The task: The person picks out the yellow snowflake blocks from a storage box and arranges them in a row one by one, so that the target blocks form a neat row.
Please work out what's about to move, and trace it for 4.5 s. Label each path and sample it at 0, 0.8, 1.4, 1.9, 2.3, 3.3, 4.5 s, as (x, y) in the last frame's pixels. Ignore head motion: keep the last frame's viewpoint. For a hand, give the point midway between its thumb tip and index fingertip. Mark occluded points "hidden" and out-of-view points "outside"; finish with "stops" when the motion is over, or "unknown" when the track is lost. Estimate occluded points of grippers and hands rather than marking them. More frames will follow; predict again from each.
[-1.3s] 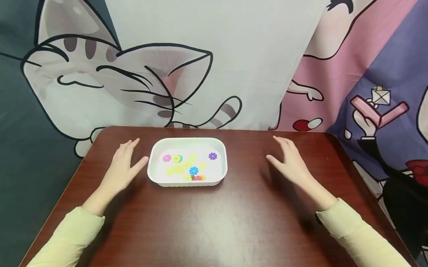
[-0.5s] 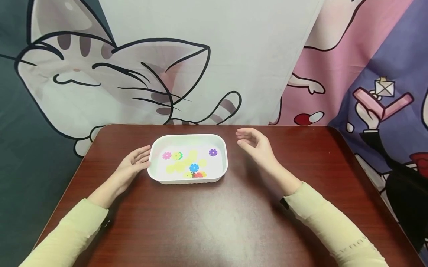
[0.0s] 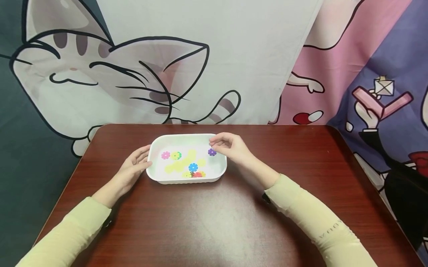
yellow snowflake block: (187, 175) (187, 175) (187, 175) (185, 173) (185, 173) (200, 153) (242, 158)
right hand: (211, 145) (182, 168) (183, 174) (183, 175) (183, 174) (199, 150) (242, 156)

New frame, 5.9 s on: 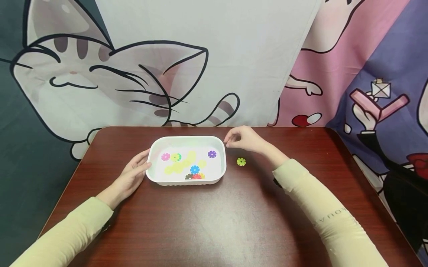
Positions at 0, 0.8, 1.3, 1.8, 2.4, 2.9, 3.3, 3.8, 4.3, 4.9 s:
yellow snowflake block: (202, 164) (202, 164) (202, 164) (201, 163) (200, 165) (197, 158) (207, 152) (228, 147) (245, 153) (251, 161)
right hand: (226, 145) (201, 155) (199, 164) (200, 164) (199, 166) (196, 157) (206, 149) (228, 145) (245, 151) (251, 159)

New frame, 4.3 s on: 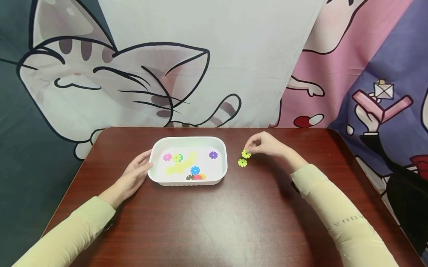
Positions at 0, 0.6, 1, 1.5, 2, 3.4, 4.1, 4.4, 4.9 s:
yellow snowflake block: (246, 154) (253, 162) stops
right hand: (246, 152) (252, 160) (252, 160) (252, 160) (251, 156) (197, 147) (188, 157) stops

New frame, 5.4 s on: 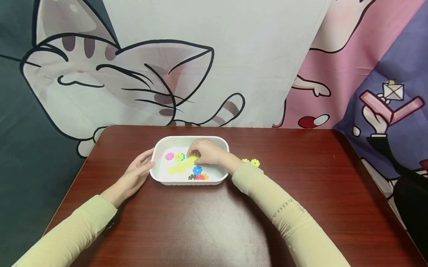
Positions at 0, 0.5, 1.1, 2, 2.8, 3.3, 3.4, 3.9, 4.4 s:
yellow snowflake block: (192, 159) (193, 159) (192, 159) (213, 145) (253, 147) (264, 160) (266, 161) stops
right hand: (190, 161) (190, 161) (190, 158) (211, 143) (253, 145) (264, 159) (265, 160) stops

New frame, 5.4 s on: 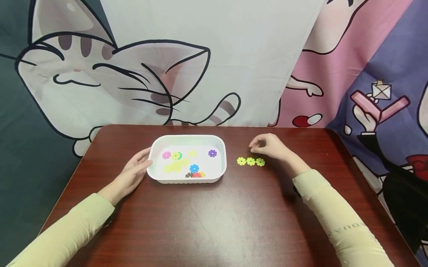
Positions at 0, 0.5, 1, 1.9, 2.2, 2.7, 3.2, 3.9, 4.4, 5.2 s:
yellow snowflake block: (185, 162) (185, 162) (185, 162) (185, 162) (185, 162) (185, 162) (184, 162) (184, 160) (196, 152) (227, 143)
right hand: (251, 149) (225, 141) (199, 145) (181, 158) (181, 159) (182, 163) (182, 164) (182, 158) (195, 150) (227, 140)

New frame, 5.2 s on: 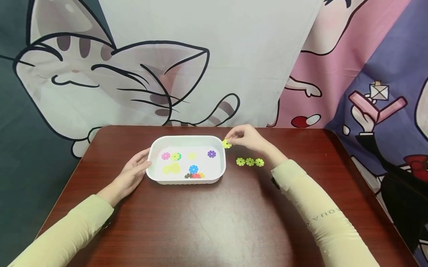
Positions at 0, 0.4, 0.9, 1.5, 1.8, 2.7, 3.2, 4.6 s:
yellow snowflake block: (227, 144) (248, 147) (267, 156) (270, 161) stops
right hand: (227, 141) (248, 145) (268, 153) (270, 159) (270, 160) (268, 156) (250, 145) (194, 151)

